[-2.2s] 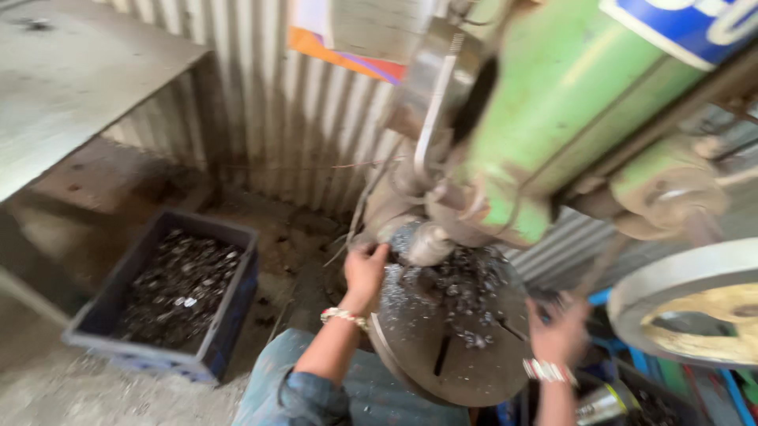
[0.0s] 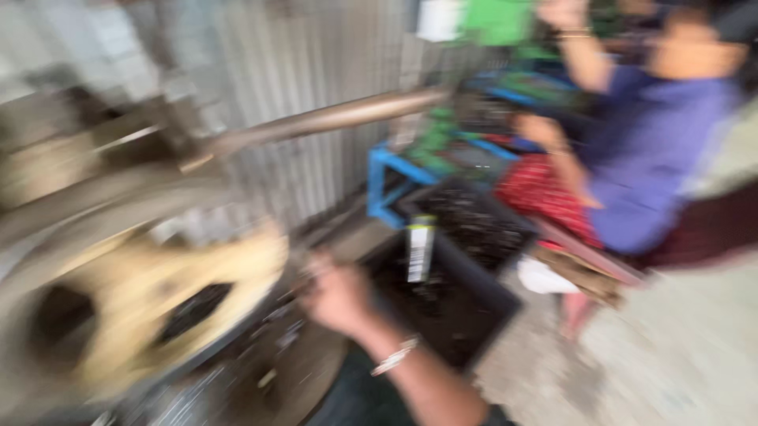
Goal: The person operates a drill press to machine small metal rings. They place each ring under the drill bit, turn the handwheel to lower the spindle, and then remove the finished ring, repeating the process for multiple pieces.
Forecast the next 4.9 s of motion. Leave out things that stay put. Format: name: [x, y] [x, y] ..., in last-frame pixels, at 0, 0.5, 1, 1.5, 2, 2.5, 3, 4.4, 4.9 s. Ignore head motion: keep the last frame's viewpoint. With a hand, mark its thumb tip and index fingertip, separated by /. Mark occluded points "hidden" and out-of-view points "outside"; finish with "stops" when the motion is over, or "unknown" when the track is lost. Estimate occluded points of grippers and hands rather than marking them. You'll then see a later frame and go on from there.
steel feed lever: hidden hidden [308, 186] [300, 181] [293, 175] hidden hidden [256, 231] [253, 240]
handwheel with yellow spokes: [148, 296] [350, 171] [390, 165] [418, 193] [369, 165] [340, 177] [335, 182] [177, 261] [158, 272]
small metal ring piece: hidden [131, 395] [143, 385] [150, 384] [139, 381] [119, 380] outside hidden hidden
left hand: [130, 411]/[120, 404] [118, 416]/[116, 405] [123, 401]/[127, 388] [136, 392]/[141, 382] [123, 385]/[122, 379] [100, 375]/[103, 366] outside unknown
right hand: [304, 290]/[308, 268] [318, 267]/[331, 264] [320, 262]/[333, 239] [234, 216]/[249, 180] [302, 266]/[315, 246] [301, 270]/[303, 248] [305, 270]/[301, 242] [273, 270]/[291, 238] [290, 298]/[304, 265]

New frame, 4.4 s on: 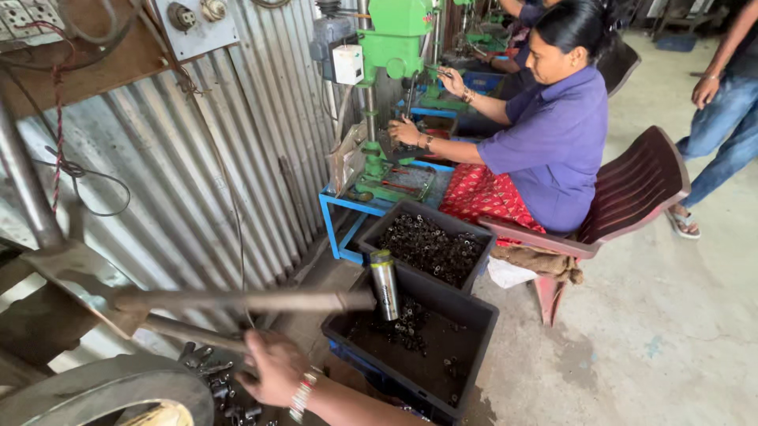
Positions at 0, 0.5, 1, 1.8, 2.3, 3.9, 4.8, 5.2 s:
steel feed lever: [195, 335] [196, 342] [195, 327] [193, 306] [240, 280] hidden [236, 273] hidden
handwheel with yellow spokes: [107, 402] [87, 420] outside [132, 395] [234, 305] hidden [286, 232] [276, 232]
right hand: [224, 370]/[236, 328] [254, 391]/[260, 350] [251, 385]/[241, 338] [261, 366]/[263, 344] [254, 365]/[249, 326] [201, 363]/[213, 334] [256, 347]/[262, 310] [153, 313]/[167, 260]

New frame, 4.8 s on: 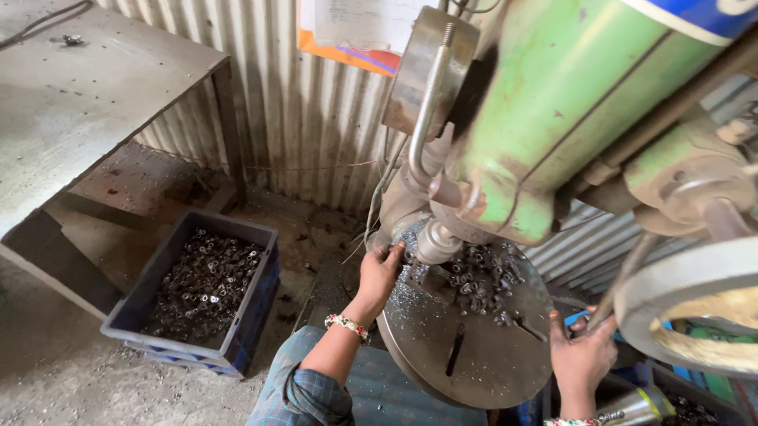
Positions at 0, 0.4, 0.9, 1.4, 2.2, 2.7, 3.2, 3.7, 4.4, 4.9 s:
steel feed lever: [628, 272] hidden hidden hidden [586, 243] [592, 234] hidden hidden hidden hidden
handwheel with yellow spokes: [722, 314] [716, 303] [709, 290] [701, 278] [505, 231] [530, 234] [653, 283] [738, 307] outside [727, 298]
small metal ring piece: [404, 253] [412, 244] [271, 221] hidden hidden hidden hidden hidden hidden hidden
small metal ring piece: hidden hidden hidden hidden hidden [469, 333] [376, 270] [399, 259] [408, 249] [399, 249]
left hand: [402, 243]/[406, 252] [410, 239]/[411, 250] [247, 225]/[272, 233] [452, 354]/[449, 337] [495, 344]/[492, 315] [487, 347]/[489, 336] [367, 262]/[364, 271] [395, 247]/[386, 260] [406, 247]/[403, 246] [385, 238]/[387, 238]
right hand: [551, 312]/[594, 308] [544, 214]/[601, 205] [551, 292]/[589, 281] [559, 311]/[583, 304] [541, 318]/[574, 310] [546, 318]/[571, 317] [556, 320]/[580, 309] [563, 309]/[580, 321] [544, 217]/[612, 204] [548, 308]/[573, 323]

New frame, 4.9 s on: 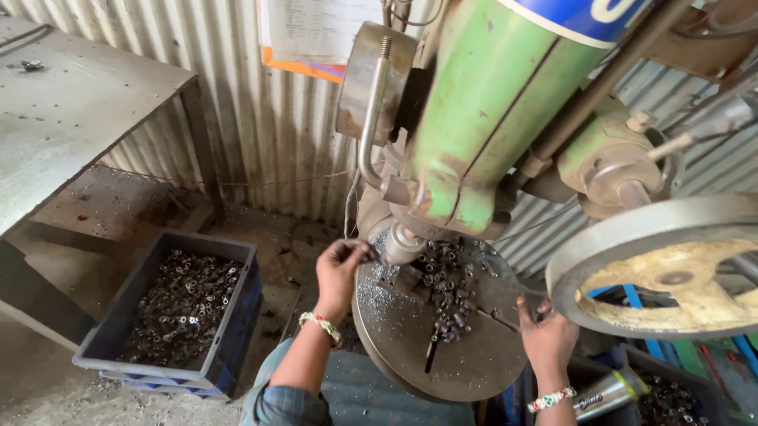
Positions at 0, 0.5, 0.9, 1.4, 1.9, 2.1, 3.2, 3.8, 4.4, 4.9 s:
steel feed lever: hidden hidden hidden [576, 247] [569, 286] [576, 316] [572, 300] [573, 292] [557, 313] [552, 314]
handwheel with yellow spokes: [675, 276] [663, 274] [673, 278] [667, 328] hidden hidden [648, 286] [598, 264] [671, 255] [684, 269]
small metal ring piece: [371, 253] [370, 260] [371, 262] [380, 262] [385, 253] [387, 251] [179, 254] hidden hidden hidden
small metal ring piece: hidden hidden hidden hidden hidden hidden hidden hidden [375, 292] [371, 262]
left hand: [356, 244]/[358, 244] [365, 251]/[359, 266] [367, 251]/[361, 264] [378, 252]/[373, 263] [375, 238]/[370, 255] [378, 237]/[373, 250] [190, 239]/[160, 263] [436, 337]/[438, 316] [384, 299]/[375, 293] [360, 263]/[361, 259]
right hand: [517, 301]/[542, 313] [516, 297]/[540, 311] [516, 298]/[541, 313] [510, 268]/[553, 259] [526, 282]/[567, 269] [539, 309]/[565, 304] [526, 310]/[564, 305] stops

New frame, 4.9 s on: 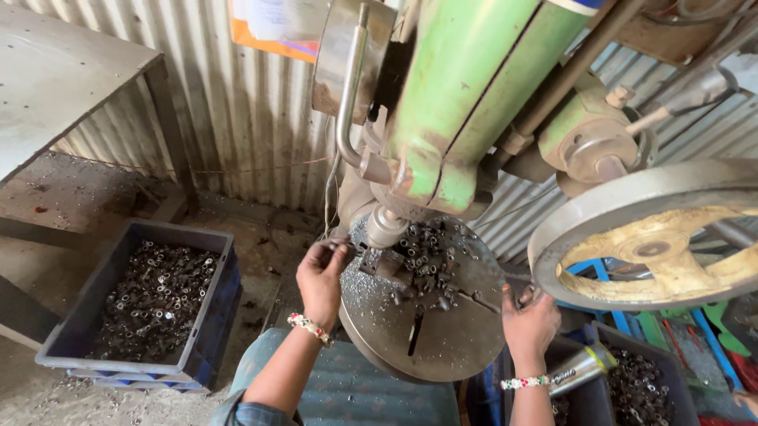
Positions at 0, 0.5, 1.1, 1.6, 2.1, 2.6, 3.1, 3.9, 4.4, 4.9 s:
steel feed lever: [528, 293] [568, 231] [551, 261] [534, 291] [566, 214] [551, 235] [531, 209] [556, 279] [549, 283] [543, 292]
handwheel with yellow spokes: [651, 246] [676, 269] [661, 298] [653, 251] [653, 258] [653, 291] [655, 271] [588, 234] [622, 230] [635, 227]
small metal ring piece: [351, 247] [354, 243] [365, 244] [331, 227] [349, 246] [359, 245] [360, 237] [362, 233] [358, 243] [361, 234]
left hand: [340, 248]/[340, 244] [346, 243]/[350, 238] [354, 242]/[361, 239] [319, 218]/[318, 230] [344, 233]/[342, 245] [359, 234]/[355, 246] [361, 226]/[357, 237] [358, 217]/[358, 225] [353, 221]/[358, 223] [345, 212]/[354, 220]
right hand: [506, 288]/[534, 285] [505, 289]/[534, 282] [490, 204]/[541, 189] [500, 292]/[535, 280] [501, 287]/[531, 279] [488, 261]/[530, 249] [486, 223]/[533, 199] [519, 292]/[540, 301] [511, 293]/[536, 293] [507, 297]/[535, 292]

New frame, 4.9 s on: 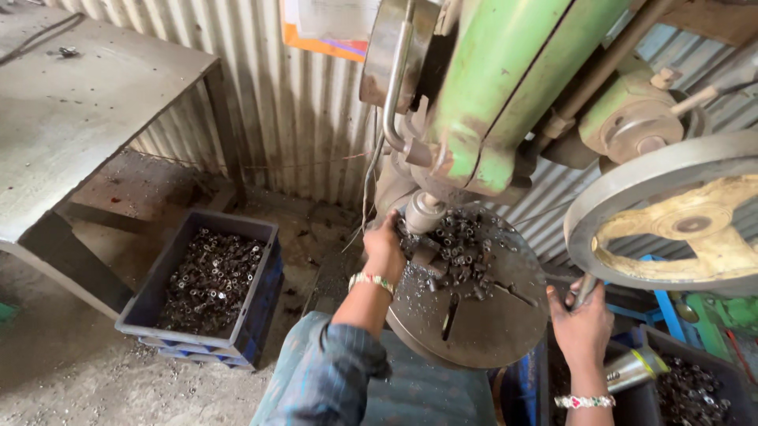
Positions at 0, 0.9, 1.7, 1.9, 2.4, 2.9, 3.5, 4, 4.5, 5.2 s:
steel feed lever: [586, 288] [609, 255] [615, 244] [619, 242] [620, 240] [594, 278] [591, 278] [613, 233] [617, 245] hidden
handwheel with yellow spokes: [692, 221] [675, 239] [673, 236] [676, 246] [698, 233] [724, 219] [720, 229] [745, 246] [729, 279] [715, 303]
small metal ring piece: [399, 225] [366, 245] [360, 248] [360, 248] hidden hidden hidden hidden hidden hidden
small metal ring piece: hidden hidden hidden hidden hidden hidden [377, 238] [397, 235] [405, 238] [403, 235]
left hand: [385, 204]/[392, 211] [349, 220]/[364, 223] [337, 224]/[368, 203] [336, 229]/[365, 208] [232, 225]/[207, 212] [435, 293]/[436, 281] [374, 232]/[372, 233] [396, 221]/[389, 228] [400, 228]/[397, 237] [399, 233]/[401, 233]
right hand: [546, 291]/[577, 287] [555, 287]/[581, 292] [558, 287]/[582, 291] [560, 288]/[583, 292] [558, 280]/[584, 278] [550, 277]/[584, 267] [553, 273]/[578, 269] [556, 276]/[583, 273] [559, 275]/[585, 273] [550, 164]/[554, 161]

